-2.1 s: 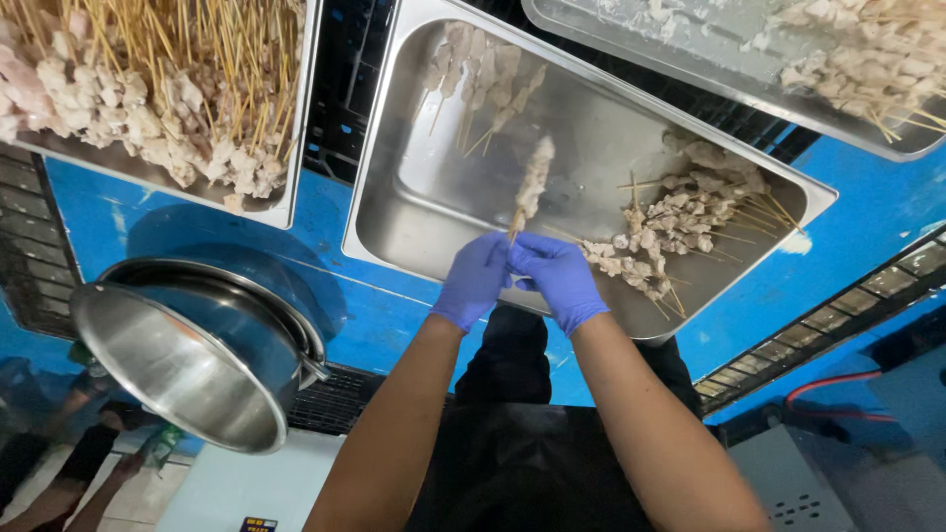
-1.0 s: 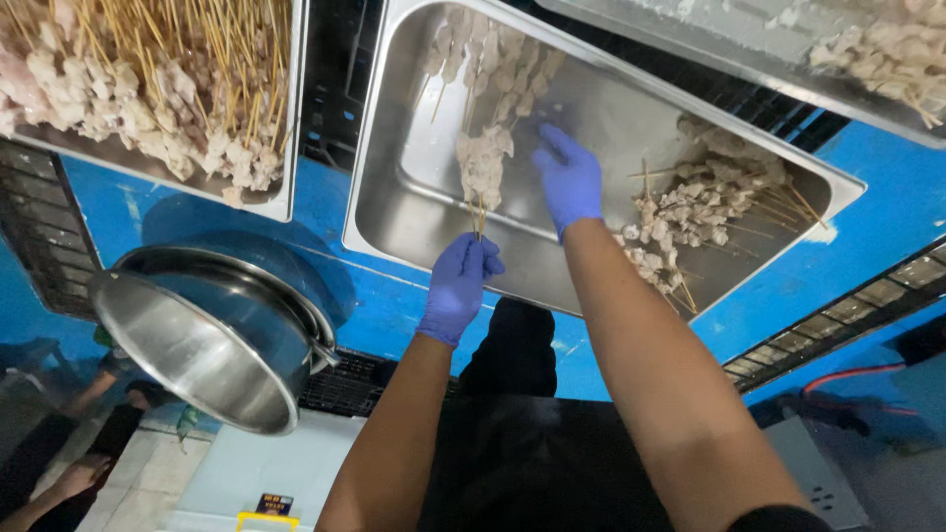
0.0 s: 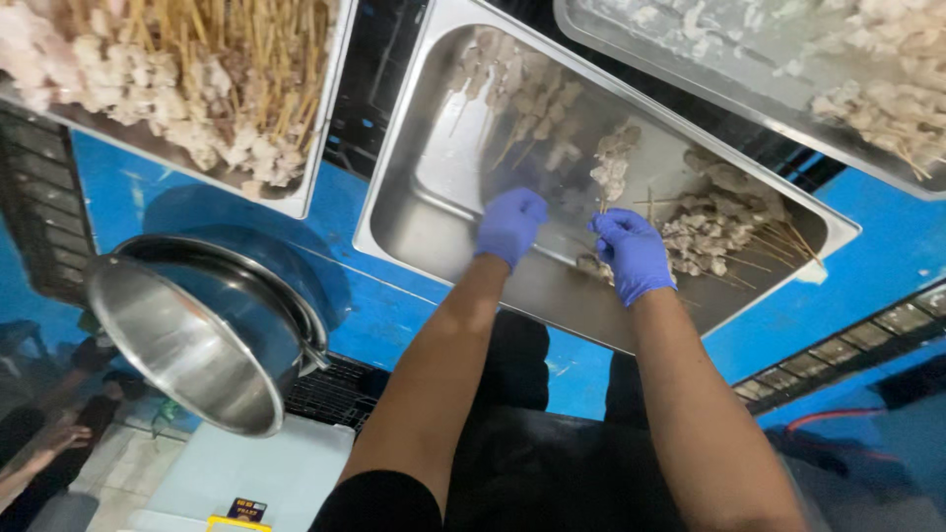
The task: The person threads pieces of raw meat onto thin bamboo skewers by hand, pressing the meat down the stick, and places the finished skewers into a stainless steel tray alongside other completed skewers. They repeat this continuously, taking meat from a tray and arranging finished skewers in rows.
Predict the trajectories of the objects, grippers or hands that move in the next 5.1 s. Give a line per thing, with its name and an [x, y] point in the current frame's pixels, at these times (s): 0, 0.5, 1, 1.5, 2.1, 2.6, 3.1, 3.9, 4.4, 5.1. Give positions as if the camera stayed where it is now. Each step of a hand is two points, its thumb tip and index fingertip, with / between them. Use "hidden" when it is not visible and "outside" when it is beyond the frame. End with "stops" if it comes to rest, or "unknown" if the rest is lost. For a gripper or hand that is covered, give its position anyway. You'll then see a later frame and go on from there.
bunch of meat skewers: [613, 160] [589, 167] [634, 193] [583, 142] hidden hidden hidden hidden hidden hidden
meat skewer: hidden hidden hidden hidden hidden hidden hidden [616, 191] [606, 142] [607, 148]
meat skewer: hidden hidden hidden hidden hidden hidden hidden [649, 196] [648, 171] [646, 181]
left hand: [546, 202]/[543, 201] [571, 212]/[570, 203] [568, 182]/[567, 181] [548, 182]/[552, 177] [564, 215]/[566, 215] [758, 276]/[773, 274] [725, 269]/[742, 266] [583, 247]/[581, 245] [583, 199]/[567, 187] [598, 192]/[600, 188]
right hand: [596, 217]/[598, 214] [572, 221]/[569, 214] [601, 223]/[603, 219] [565, 165]/[570, 163] [644, 224]/[637, 222] unknown

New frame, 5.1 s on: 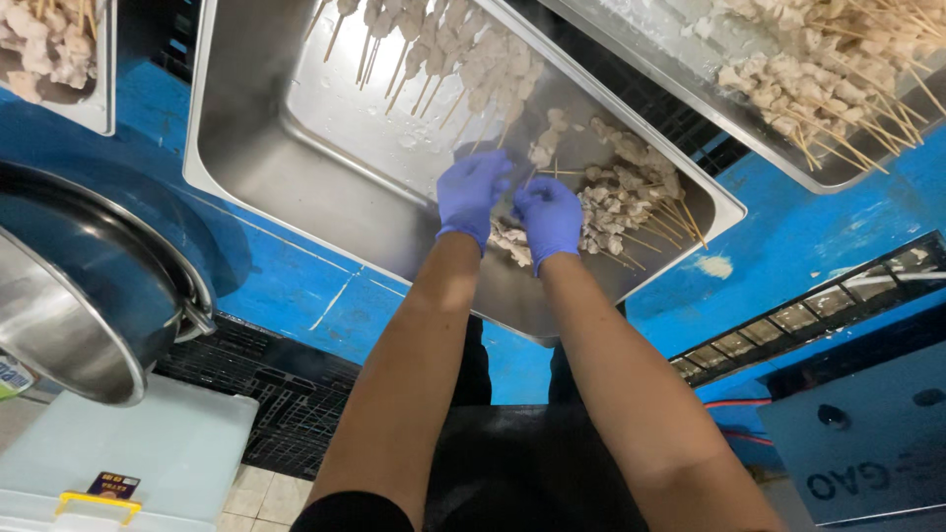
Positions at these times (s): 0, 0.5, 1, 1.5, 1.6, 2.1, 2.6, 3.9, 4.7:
meat skewer: [547, 142] [545, 107] [552, 126] hidden hidden hidden hidden hidden hidden
meat skewer: hidden hidden hidden hidden [512, 239] [508, 241] [542, 112] stops
left hand: [499, 151]/[503, 147] [468, 171]/[473, 159] [470, 170]/[473, 170] [470, 185]/[469, 181] [463, 206]/[460, 204] [459, 228]/[463, 224] [533, 169]/[530, 164] [530, 259]/[531, 264] [495, 247]/[493, 240]
right hand: [512, 183]/[517, 178] [526, 173]/[528, 157] [570, 197]/[566, 182] [533, 148]/[532, 143] [530, 190]/[532, 188] [536, 267]/[536, 261] [528, 273]/[523, 267] [570, 285]/[581, 278] [555, 174]/[559, 173]

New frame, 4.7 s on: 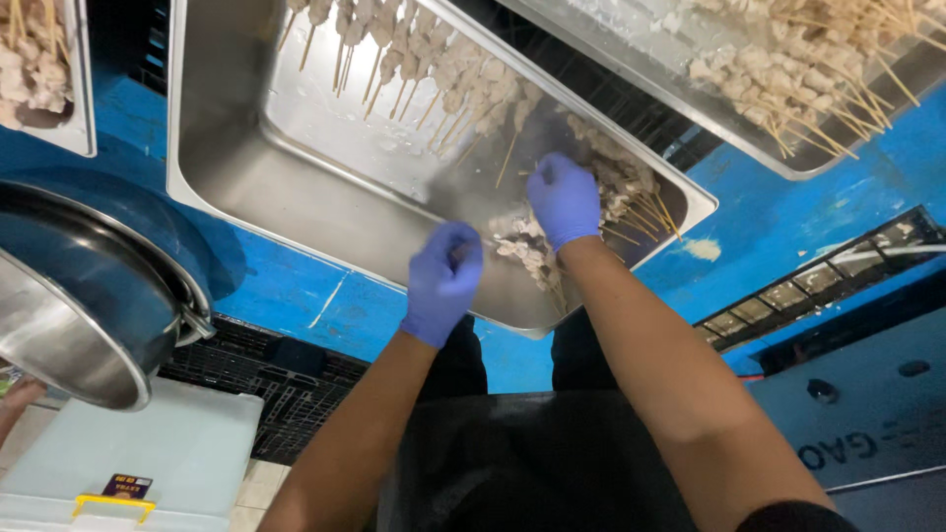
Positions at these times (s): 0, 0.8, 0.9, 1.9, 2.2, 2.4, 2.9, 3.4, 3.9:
meat skewer: hidden [507, 159] [505, 162] [520, 140] stops
meat skewer: hidden hidden [551, 165] [550, 131] hidden hidden hidden hidden hidden
meat skewer: hidden hidden hidden hidden [546, 191] [535, 181] [566, 159] [551, 150] hidden
left hand: [476, 247]/[474, 241] [482, 197]/[486, 187] [482, 200]/[486, 197] [494, 174]/[501, 171] [493, 174]/[496, 169] [491, 176]/[490, 180] [495, 174]/[498, 180] [498, 170]/[498, 188] [521, 211]/[507, 201]
right hand: [534, 171]/[539, 169] [563, 207]/[571, 200] [536, 208]/[546, 199] [519, 166]/[522, 181] [502, 209]/[505, 217] [502, 216]/[499, 224] [538, 188]/[535, 196] [525, 164]/[533, 176] [563, 103]/[575, 104]

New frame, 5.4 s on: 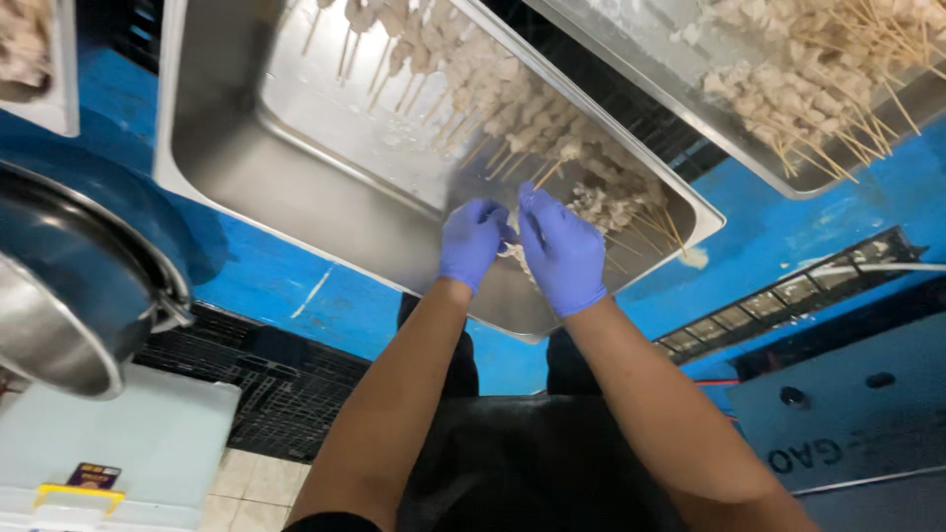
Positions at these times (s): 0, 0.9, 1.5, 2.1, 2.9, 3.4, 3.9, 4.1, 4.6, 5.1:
bunch of meat skewers: hidden hidden hidden outside outside [624, 90] [394, 166] [366, 169] [323, 96] [283, 65]
meat skewer: hidden hidden hidden hidden hidden hidden hidden hidden [407, 167] [353, 66]
left hand: [501, 210]/[502, 214] [314, 63]/[300, 50] [316, 93]/[365, 118] [613, 245]/[631, 276] [628, 263]/[645, 291] [578, 235]/[595, 217] [407, 225]/[414, 237] [394, 227]/[406, 229] [345, 168]/[355, 177] [303, 148]/[307, 139]
right hand: [523, 217]/[527, 197] [262, 57]/[284, 55] [740, 104]/[777, 65] outside outside [624, 197]/[610, 221] [403, 240]/[402, 233] [400, 255]/[407, 242] [431, 230]/[414, 235] [324, 92]/[342, 82]

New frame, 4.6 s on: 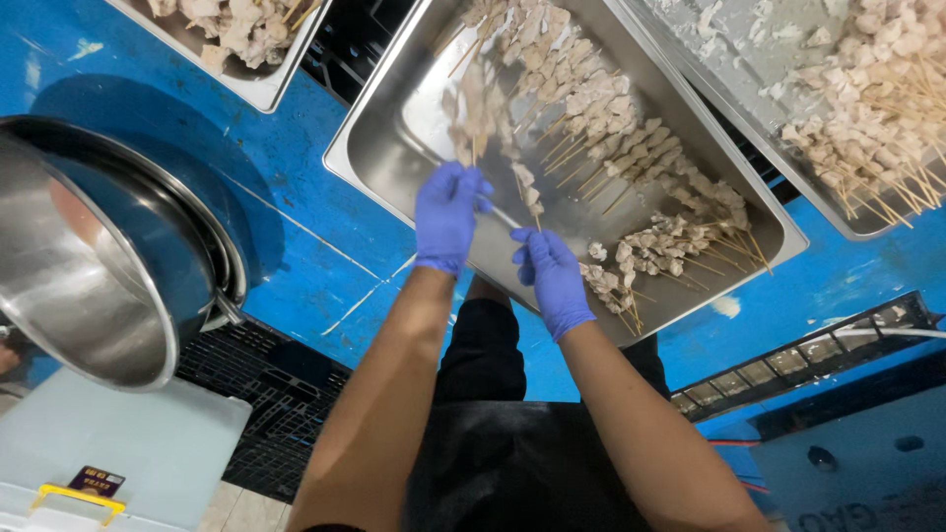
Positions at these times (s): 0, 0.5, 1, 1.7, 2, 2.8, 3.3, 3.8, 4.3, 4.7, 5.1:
bunch of meat skewers: [473, 106] [442, 79] [483, 73] [512, 60] [499, 27] [472, 41] [503, 24] [490, 12] hidden hidden hidden
meat skewer: [522, 177] [505, 85] hidden hidden hidden hidden hidden hidden hidden hidden hidden
meat skewer: hidden hidden hidden hidden hidden hidden [507, 124] [506, 139] [534, 87] hidden hidden
left hand: [474, 171]/[478, 181] [439, 151]/[438, 145] [485, 144]/[489, 147] [475, 112]/[474, 109] [467, 98]/[465, 94] [460, 96]/[455, 91] [474, 59]/[469, 50] [463, 95]/[440, 72] [452, 79]/[451, 84] [524, 191]/[533, 204] [691, 264]/[692, 274]
right hand: [536, 235]/[517, 239] [480, 102]/[488, 98] [491, 167]/[487, 155] [521, 97]/[502, 116] [484, 98]/[483, 98] [512, 105]/[512, 104] [477, 143]/[483, 147] [516, 179]/[523, 182] [512, 149]/[520, 157] [620, 154]/[619, 152] [894, 119]/outside

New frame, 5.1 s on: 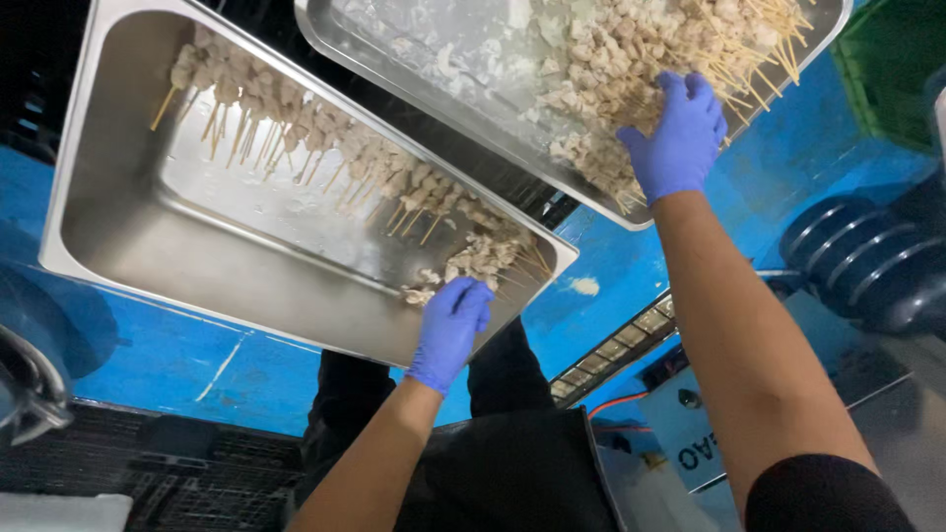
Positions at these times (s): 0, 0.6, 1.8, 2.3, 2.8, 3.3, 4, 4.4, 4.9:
bunch of meat skewers: hidden [654, 56] [614, 134] [366, 235] [324, 146] [314, 126] [239, 135] [296, 181] [326, 126]
left hand: [483, 289]/[488, 298] [542, 291]/[547, 297] [554, 277]/[571, 273] [373, 286]/[381, 277] [347, 182]/[354, 173] [318, 169]/[328, 161] [267, 197]/[277, 187] [322, 205]/[340, 199] [309, 182]/[331, 186]
right hand: [623, 133]/[661, 85] [635, 116]/[652, 92] [641, 198]/[634, 200] [390, 287]/[382, 270] [357, 210]/[358, 192] [352, 207]/[353, 194] [293, 183]/[293, 171] [335, 226]/[326, 214] [330, 192]/[318, 182]

